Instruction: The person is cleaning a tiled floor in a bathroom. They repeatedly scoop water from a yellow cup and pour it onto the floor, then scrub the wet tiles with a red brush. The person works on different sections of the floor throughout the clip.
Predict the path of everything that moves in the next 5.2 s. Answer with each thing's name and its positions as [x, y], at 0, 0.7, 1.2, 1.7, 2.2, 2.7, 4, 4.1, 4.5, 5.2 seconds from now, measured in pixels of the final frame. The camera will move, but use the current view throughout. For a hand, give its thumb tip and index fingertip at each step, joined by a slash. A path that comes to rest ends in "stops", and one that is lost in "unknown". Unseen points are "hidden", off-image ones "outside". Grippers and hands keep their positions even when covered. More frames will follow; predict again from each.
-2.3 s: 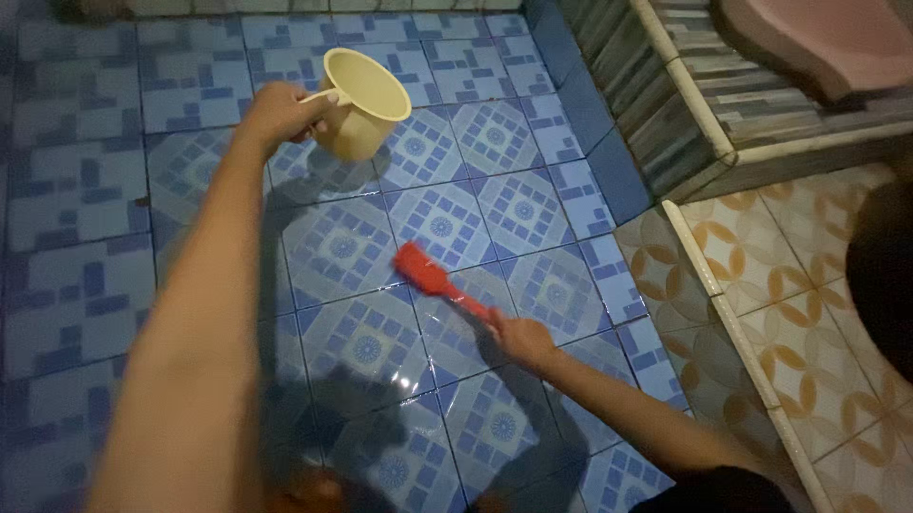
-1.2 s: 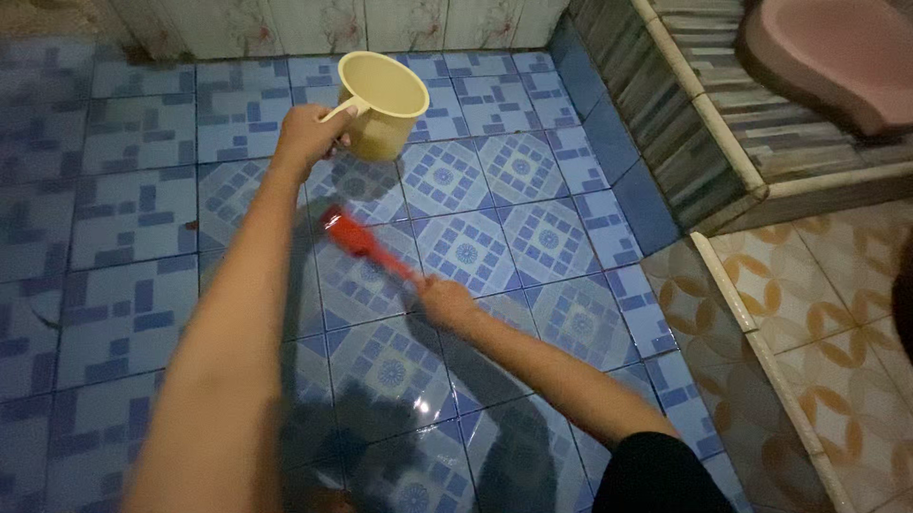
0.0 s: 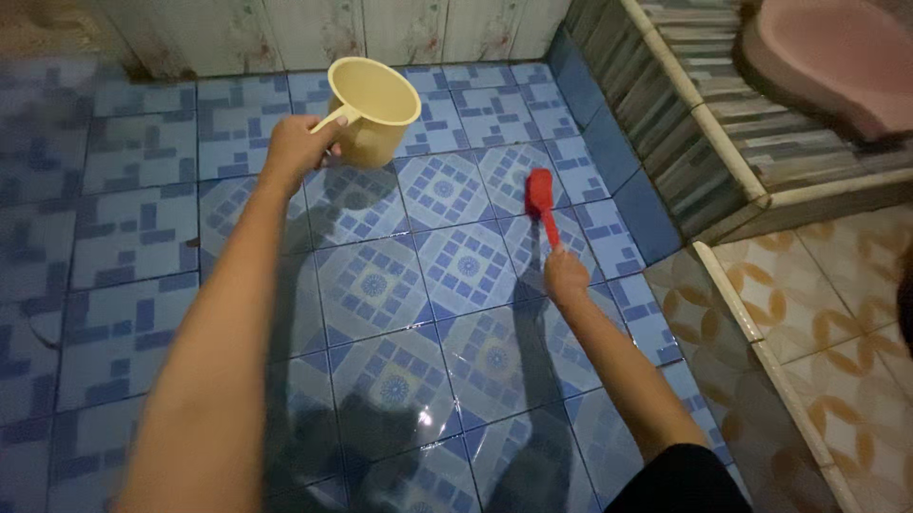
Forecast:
yellow plastic water dipper: [371, 113] [371, 101] [371, 113] [337, 87] [321, 101] [318, 111] [347, 112] stops
red long-handled scrub brush: [548, 217] [557, 222] [507, 202] [343, 202] [422, 238] [415, 311] [451, 284] [475, 256] [360, 349] [317, 326]
left hand: [342, 120]/[337, 142] [342, 109]/[338, 128] [345, 119]/[340, 142] [312, 98]/[317, 123] [298, 104]/[297, 131] [294, 107]/[292, 130] [324, 109]/[317, 135] [327, 107]/[319, 137] [328, 108]/[325, 137] [332, 109]/[328, 136]
right hand: [549, 251]/[553, 251] [558, 250]/[562, 249] [527, 237]/[531, 236] [385, 242]/[388, 240] [460, 293]/[458, 275] [500, 354]/[476, 326] [519, 344]/[497, 309] [514, 318]/[505, 286] [455, 374]/[423, 347] [379, 345]/[358, 324]

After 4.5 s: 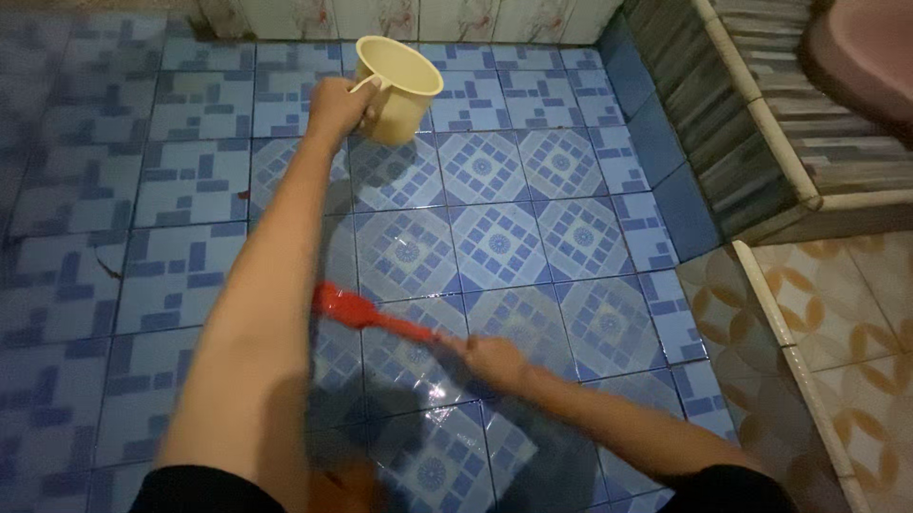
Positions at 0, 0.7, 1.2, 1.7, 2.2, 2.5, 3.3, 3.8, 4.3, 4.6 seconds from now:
yellow plastic water dipper: [395, 90] [398, 89] [400, 93] [382, 94] [379, 100] [384, 99] [399, 107] [415, 111] [436, 115] [446, 115]
red long-handled scrub brush: [382, 321] [344, 293] [325, 331] [445, 242] [533, 330] [501, 355] [518, 338] [585, 241] [597, 192] [557, 221]
left hand: [376, 81]/[370, 110] [380, 83]/[373, 110] [384, 85]/[376, 112] [365, 85]/[355, 111] [355, 91]/[348, 116] [359, 90]/[352, 114] [373, 97]/[362, 119] [388, 103]/[377, 127] [404, 112]/[395, 133] [414, 114]/[405, 136]
right hand: [472, 355]/[444, 326] [401, 319]/[383, 296] [376, 342]/[354, 317] [494, 297]/[481, 267] [612, 370]/[594, 345] [597, 399]/[584, 377] [610, 397]/[591, 364] [601, 295]/[604, 284] [599, 231]/[603, 214] [592, 283]/[586, 257]

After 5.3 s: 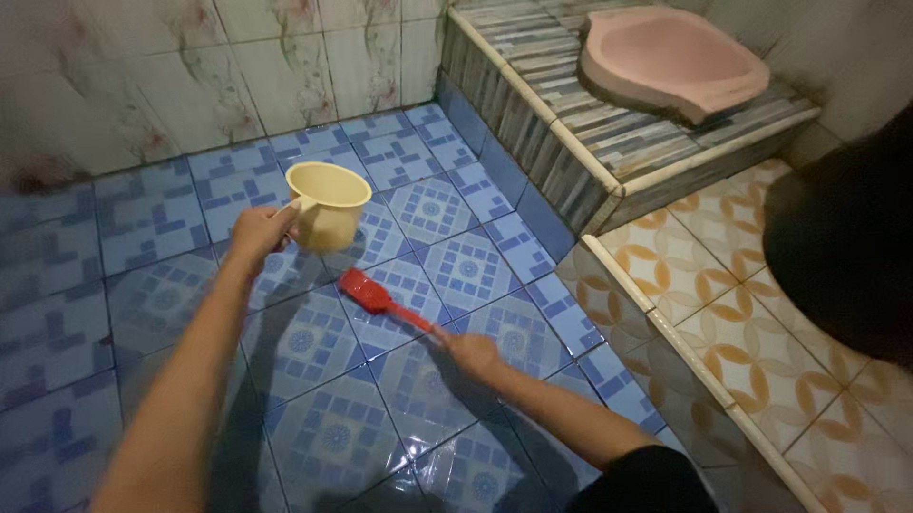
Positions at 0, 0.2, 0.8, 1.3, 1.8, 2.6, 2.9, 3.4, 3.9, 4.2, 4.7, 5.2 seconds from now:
yellow plastic water dipper: [327, 205] [324, 203] [291, 214] [269, 200] [238, 213] [258, 211] [259, 210] [288, 221] [307, 225] [320, 226] [336, 221] [345, 214]
red long-handled scrub brush: [395, 309] [469, 259] [406, 301] [329, 398] [347, 343] [268, 436] [313, 303] [424, 322] [472, 415] [563, 365] [525, 328] [434, 337]
left hand: [294, 210]/[291, 233] [298, 202]/[299, 227] [269, 217]/[271, 242] [252, 211]/[259, 238] [223, 222]/[229, 250] [241, 216]/[248, 245] [239, 220]/[244, 246] [262, 229]/[264, 254] [285, 232]/[286, 256] [298, 233]/[299, 252] [311, 229]/[310, 251] [321, 222]/[321, 241]
right hand: [452, 350]/[437, 325] [479, 301]/[477, 286] [457, 344]/[446, 321] [412, 419]/[388, 394] [407, 380]/[392, 359] [342, 437]/[323, 419] [352, 344]/[347, 330] [474, 373]/[467, 340] [543, 475]/[530, 445] [579, 444]/[583, 411] [547, 389]/[550, 364] [485, 386]/[481, 360]

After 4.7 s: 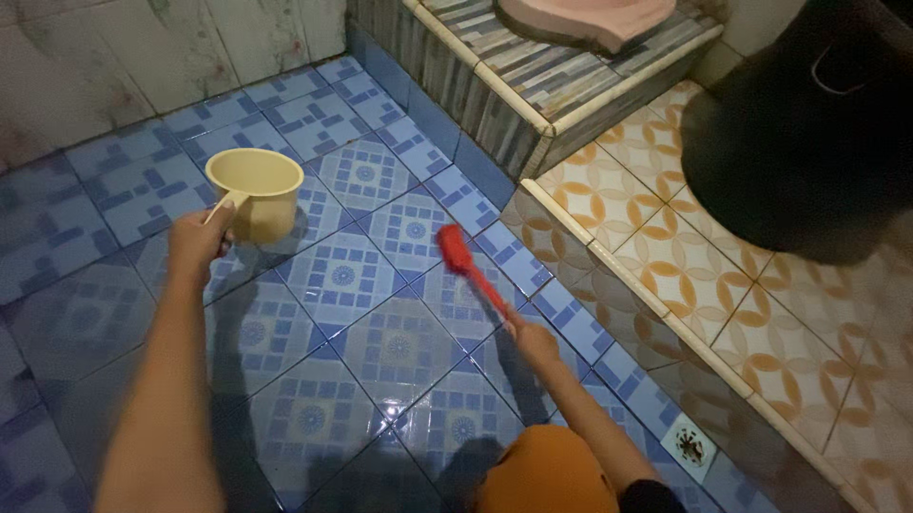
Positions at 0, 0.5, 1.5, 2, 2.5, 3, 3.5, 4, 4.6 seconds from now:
yellow plastic water dipper: [255, 192] [265, 184] [242, 194] [249, 192] [241, 198] [226, 181] [210, 177] [186, 176] [192, 170]
red long-handled scrub brush: [475, 275] [386, 297] [517, 274] [452, 270] [421, 212] [392, 211] [359, 204] [366, 206] [315, 249]
left hand: [228, 204]/[233, 228] [239, 195]/[244, 216] [216, 200]/[217, 229] [222, 199]/[223, 227] [217, 205]/[220, 237] [208, 198]/[216, 226] [193, 195]/[205, 221] [166, 200]/[180, 222] [170, 193]/[185, 215]
right hand: [502, 329]/[503, 306] [443, 336]/[436, 312] [520, 325]/[528, 302] [490, 319]/[488, 296] [432, 232]/[436, 228] [424, 242]/[423, 234] [382, 249]/[385, 244] [410, 249]/[405, 234] [386, 278]/[369, 260]

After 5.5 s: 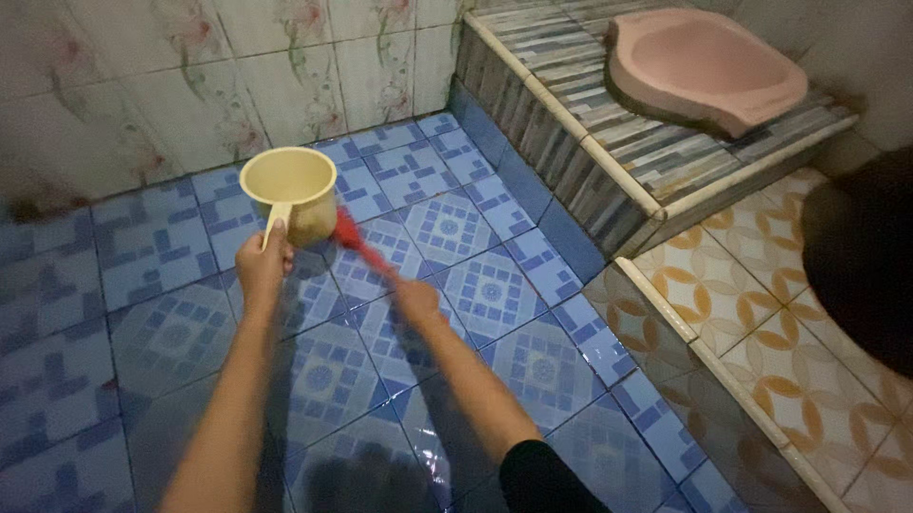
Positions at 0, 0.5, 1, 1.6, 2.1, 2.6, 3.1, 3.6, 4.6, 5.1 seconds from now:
yellow plastic water dipper: [291, 194] [319, 193] [368, 204] [396, 201] [418, 205] [419, 203] [425, 202] [424, 198] [450, 209] [477, 218]
red long-handled scrub brush: [362, 248] [497, 249] [528, 292] [542, 340] [470, 364] [539, 341] [550, 354] [498, 404] [605, 342] [639, 402]
left hand: [278, 222]/[285, 244] [310, 217]/[313, 242] [338, 209]/[337, 243] [367, 207]/[364, 238] [383, 209]/[377, 241] [381, 209]/[375, 239] [383, 210]/[379, 240] [383, 209]/[380, 235] [410, 218]/[398, 243] [430, 225]/[417, 249]
right hand: [399, 296]/[399, 280] [505, 295]/[509, 270] [539, 336]/[542, 322] [568, 412]/[572, 384] [531, 431]/[524, 401] [559, 404]/[560, 385] [576, 432]/[579, 409] [568, 474]/[563, 442] [624, 401]/[626, 375] [673, 490]/[675, 453]

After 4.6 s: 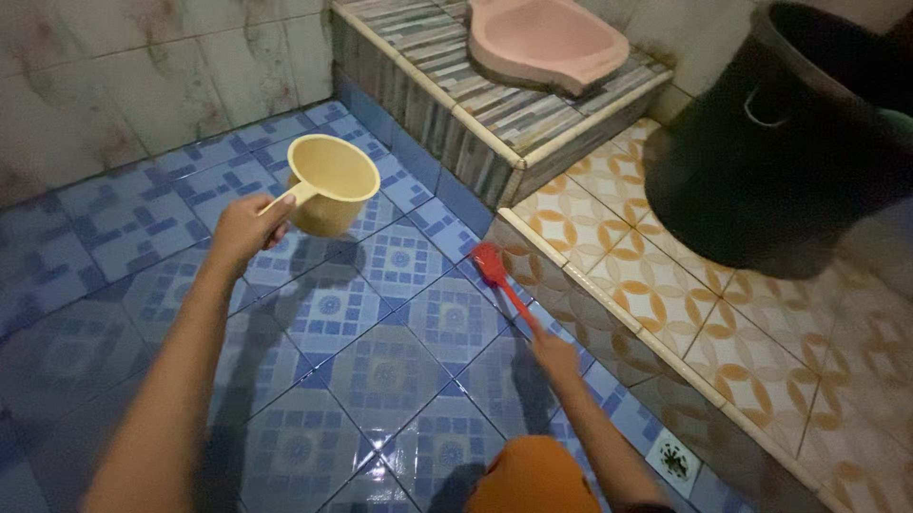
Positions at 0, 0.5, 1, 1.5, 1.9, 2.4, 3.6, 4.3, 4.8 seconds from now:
yellow plastic water dipper: [330, 185] [359, 191] [360, 190] [375, 189] [378, 196] [383, 198] [379, 198] [352, 215] [296, 205]
red long-handled scrub brush: [508, 289] [545, 335] [518, 301] [533, 317] [588, 363] [501, 269] [560, 316] [469, 264] [495, 279]
left hand: [290, 199]/[284, 225] [313, 203]/[306, 228] [317, 203]/[312, 226] [328, 203]/[321, 226] [336, 208]/[327, 233] [340, 211]/[333, 233] [335, 206]/[327, 229] [315, 220]/[306, 246] [267, 209]/[264, 240]
right hand: [531, 336]/[530, 314] [580, 400]/[578, 370] [553, 358]/[542, 328] [561, 383]/[565, 358] [623, 435]/[632, 420] [542, 324]/[539, 306] [595, 386]/[603, 363] [492, 308]/[494, 290] [518, 320]/[518, 302]

